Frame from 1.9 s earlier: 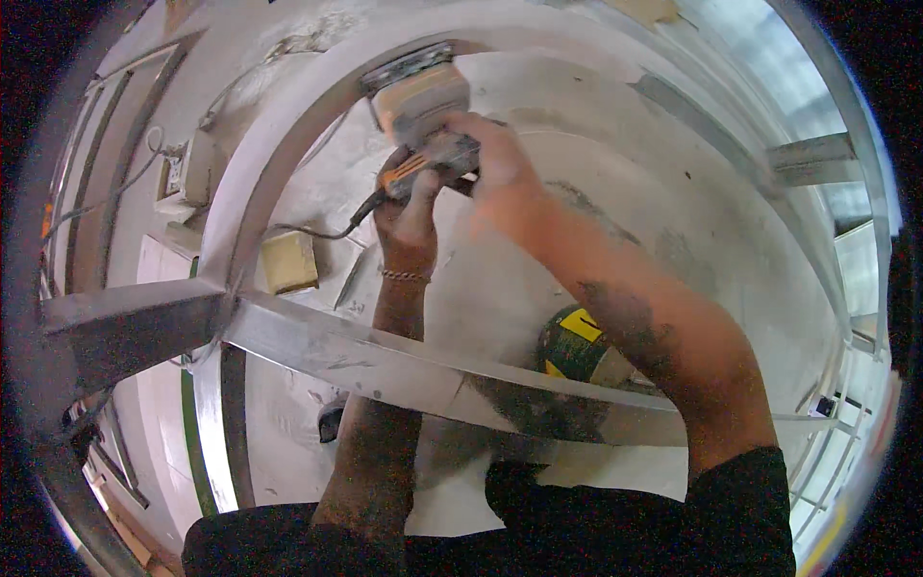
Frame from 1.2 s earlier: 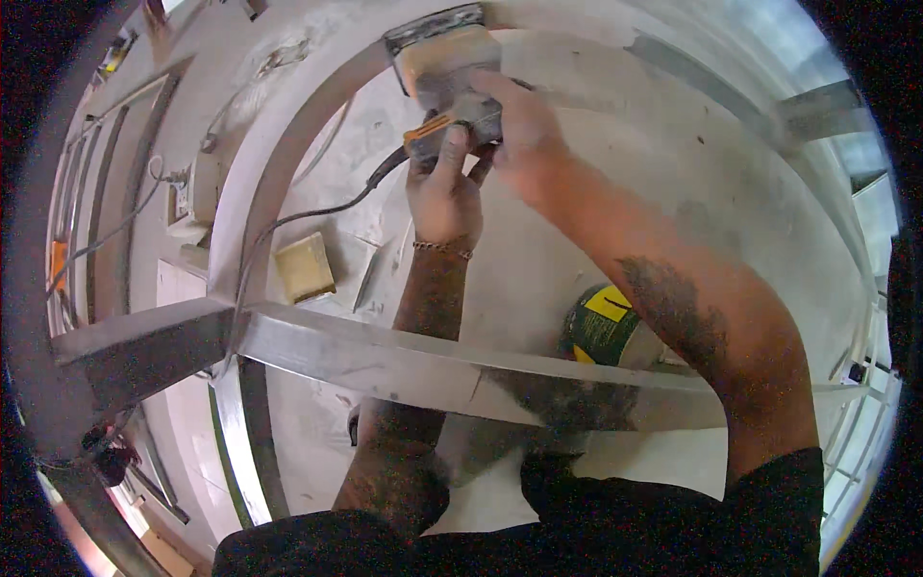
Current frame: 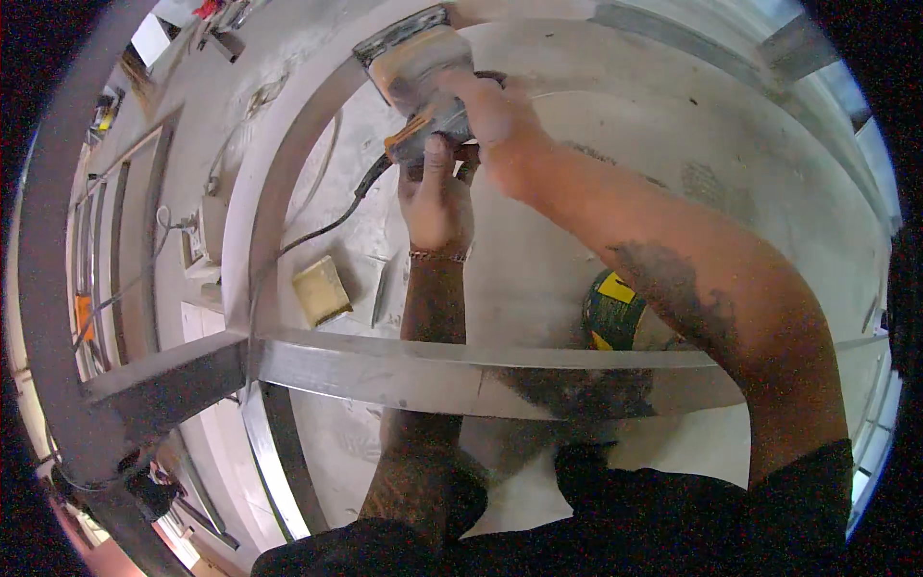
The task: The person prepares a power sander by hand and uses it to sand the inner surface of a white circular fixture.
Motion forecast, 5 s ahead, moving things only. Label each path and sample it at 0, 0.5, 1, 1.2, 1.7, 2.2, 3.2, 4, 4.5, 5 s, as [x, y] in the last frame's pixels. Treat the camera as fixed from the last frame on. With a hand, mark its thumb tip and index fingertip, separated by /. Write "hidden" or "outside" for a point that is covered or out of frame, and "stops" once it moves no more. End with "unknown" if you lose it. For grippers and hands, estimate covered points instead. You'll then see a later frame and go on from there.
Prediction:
orange and gray power sander: [424, 78] [459, 64] [461, 61] [443, 69] [390, 96] [449, 62] [406, 95] [366, 121] [419, 77] [375, 105]
left hand: [426, 139]/[434, 115] [453, 123]/[456, 108] [453, 119]/[460, 104] [442, 128]/[446, 111] [407, 165]/[408, 141] [444, 126]/[443, 109] [439, 156]/[445, 144] [408, 181]/[406, 154] [430, 135]/[427, 113] [402, 168]/[398, 141]
right hand: [437, 75]/[447, 78] [470, 74]/[503, 78] [470, 69]/[503, 74] [461, 72]/[490, 77] [404, 104]/[443, 94] [454, 77]/[491, 81] [424, 113]/[441, 89] [395, 127]/[420, 104] [432, 84]/[461, 79] [390, 118]/[426, 102]

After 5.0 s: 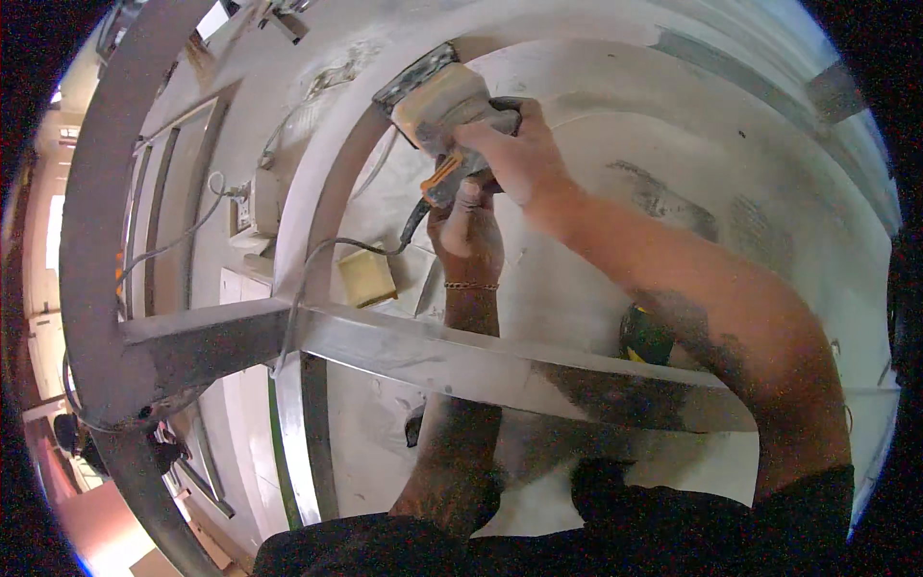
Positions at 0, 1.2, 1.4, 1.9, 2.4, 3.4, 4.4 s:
orange and gray power sander: [441, 110] [486, 81] [472, 88] [429, 119] [482, 90] [442, 113] [472, 93]
left hand: [465, 176]/[460, 148] [481, 139]/[482, 115] [474, 149]/[476, 121] [455, 188]/[442, 154] [479, 147]/[475, 120] [464, 181]/[454, 152] [483, 157]/[464, 124]
right hand: [457, 125]/[490, 112] [494, 89]/[530, 86] [486, 98]/[522, 95] [445, 141]/[484, 112] [488, 102]/[528, 95] [454, 138]/[494, 110] [480, 109]/[524, 99]

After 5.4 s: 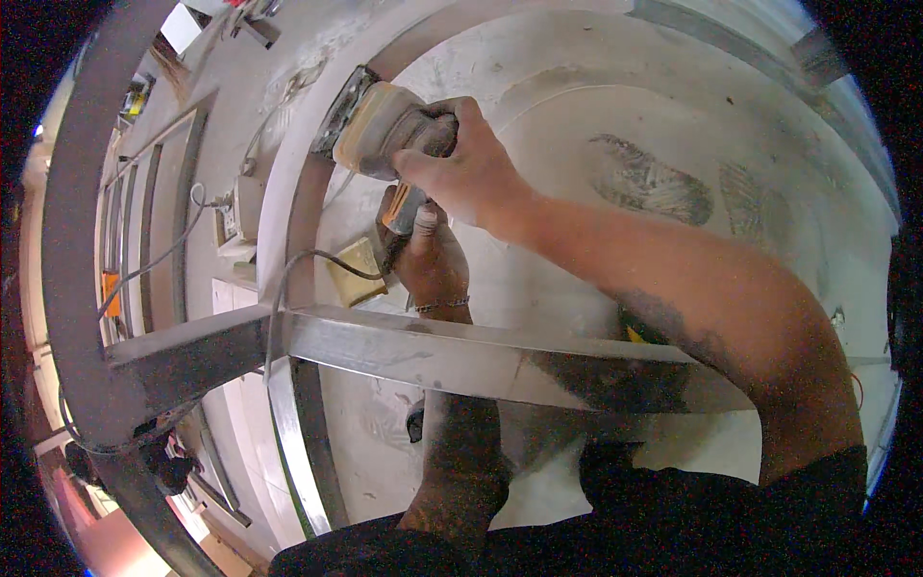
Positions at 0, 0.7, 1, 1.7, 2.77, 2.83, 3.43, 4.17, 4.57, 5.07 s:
orange and gray power sander: [384, 133] [386, 124] [410, 95] [401, 109] [533, 35] [534, 37] [448, 62] [460, 63] [486, 36] [472, 51]
left hand: [425, 200]/[409, 179] [421, 191]/[407, 168] [441, 161]/[417, 138] [430, 175]/[403, 152] [496, 414]/[499, 398] [498, 453]/[503, 439] [459, 138]/[412, 118] [474, 132]/[453, 120] [481, 100]/[472, 86] [471, 119]/[460, 104]
right hand: [405, 153]/[442, 112] [410, 139]/[447, 108] [429, 108]/[471, 86] [420, 119]/[456, 102] [533, 27]/[528, 41] [533, 29]/[529, 42] [453, 63]/[455, 72] [459, 67]/[450, 76] [499, 46]/[490, 41] [477, 48]/[471, 60]

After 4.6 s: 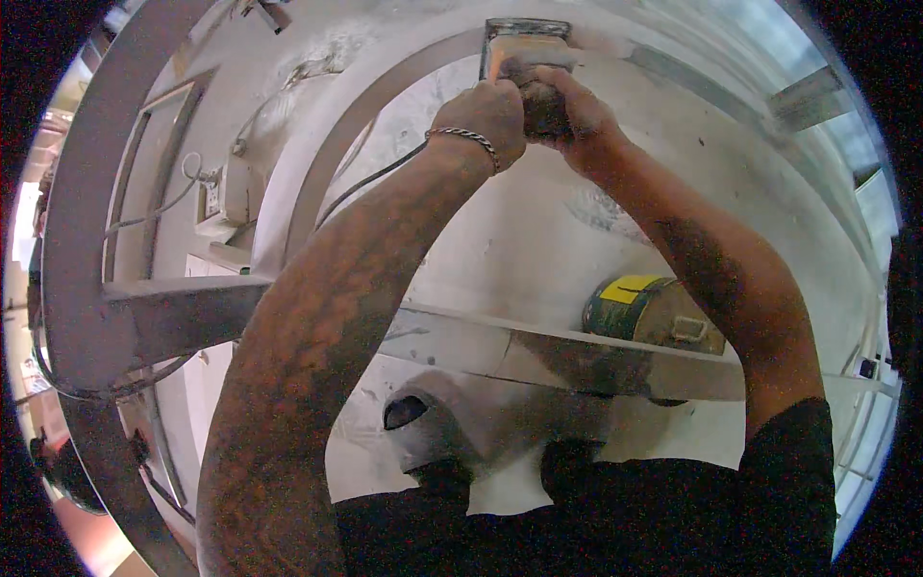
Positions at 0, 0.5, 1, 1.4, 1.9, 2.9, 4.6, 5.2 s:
orange and gray power sander: [528, 66] [513, 77] [493, 84] [514, 82] [572, 68] [529, 72] [544, 75] [514, 78]
left hand: [509, 120]/[502, 106] [498, 134]/[489, 120] [489, 148]/[474, 135] [503, 138]/[491, 125] [548, 119]/[544, 100] [512, 129]/[504, 116] [523, 126]/[519, 115] [504, 140]/[493, 127]
right hand: [541, 78]/[528, 72] [522, 76]/[507, 84] [511, 85]/[497, 96] [524, 84]/[507, 93] [584, 73]/[562, 74] [545, 74]/[526, 83] [558, 78]/[535, 81] [531, 81]/[514, 90]

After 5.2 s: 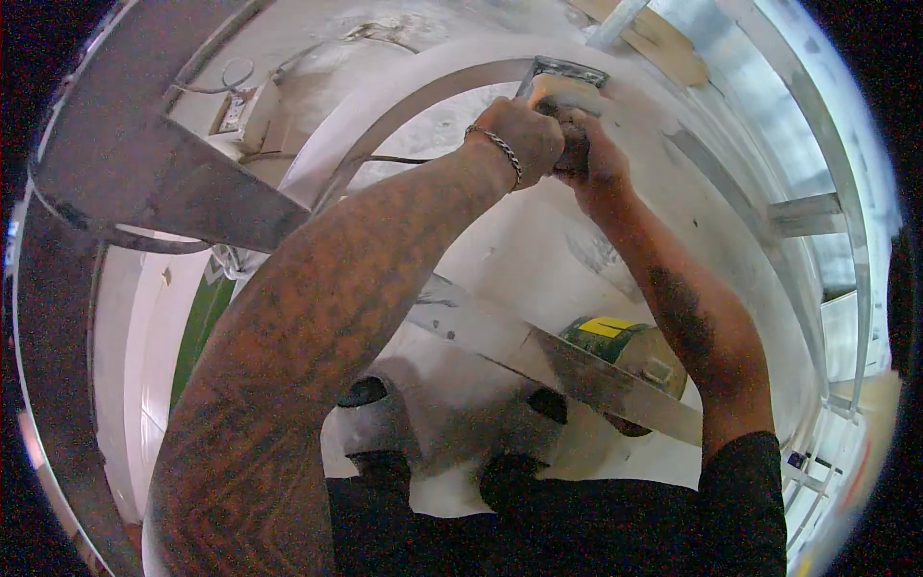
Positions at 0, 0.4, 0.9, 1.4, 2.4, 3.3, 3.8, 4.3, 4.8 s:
orange and gray power sander: [565, 102] [555, 102] [614, 110] [585, 104] [588, 107] [604, 114] [601, 112] [583, 108] [608, 114]
left hand: [536, 153]/[530, 138] [534, 155]/[528, 136] [579, 138]/[577, 131] [550, 148]/[550, 128] [553, 144]/[551, 130] [561, 147]/[571, 132] [564, 143]/[567, 129] [548, 148]/[552, 126] [566, 147]/[572, 134]
right hand: [580, 110]/[559, 113] [571, 108]/[549, 113] [625, 121]/[604, 117] [600, 116]/[577, 114] [598, 115]/[580, 115] [615, 127]/[596, 120] [614, 126]/[594, 118] [594, 118]/[577, 114] [617, 124]/[596, 119]

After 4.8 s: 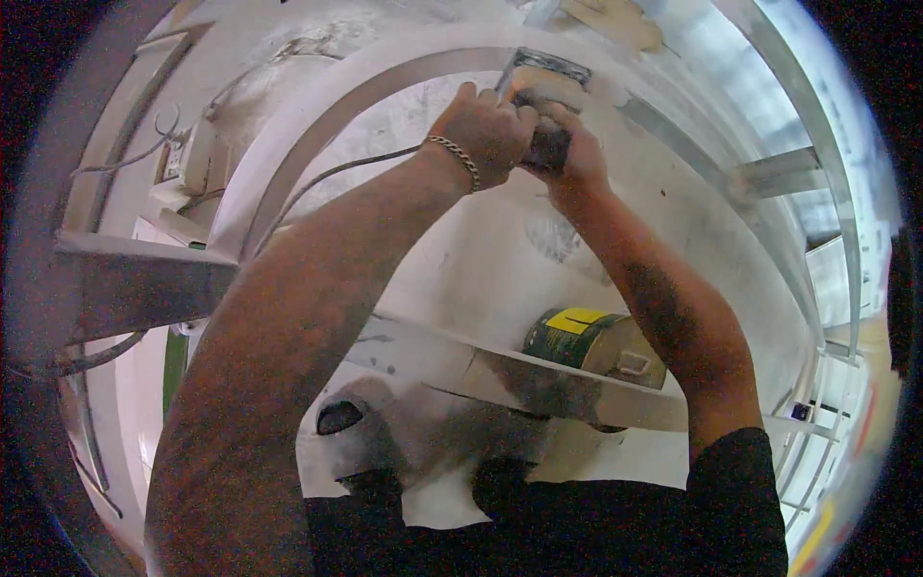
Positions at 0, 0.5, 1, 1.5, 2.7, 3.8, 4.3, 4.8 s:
orange and gray power sander: [545, 94] [559, 90] [506, 90] [522, 91] [583, 104] [560, 97] [535, 94] [553, 99]
left hand: [504, 137]/[509, 122] [521, 126]/[519, 117] [479, 143]/[479, 119] [488, 141]/[492, 118] [544, 132]/[545, 121] [526, 130]/[525, 118] [499, 141]/[504, 116] [511, 143]/[515, 119]
right hand: [557, 103]/[534, 101] [574, 102]/[551, 98] [524, 99]/[502, 97] [537, 102]/[518, 105] [594, 117]/[577, 109] [576, 110]/[555, 104] [552, 104]/[529, 101] [566, 105]/[550, 104]

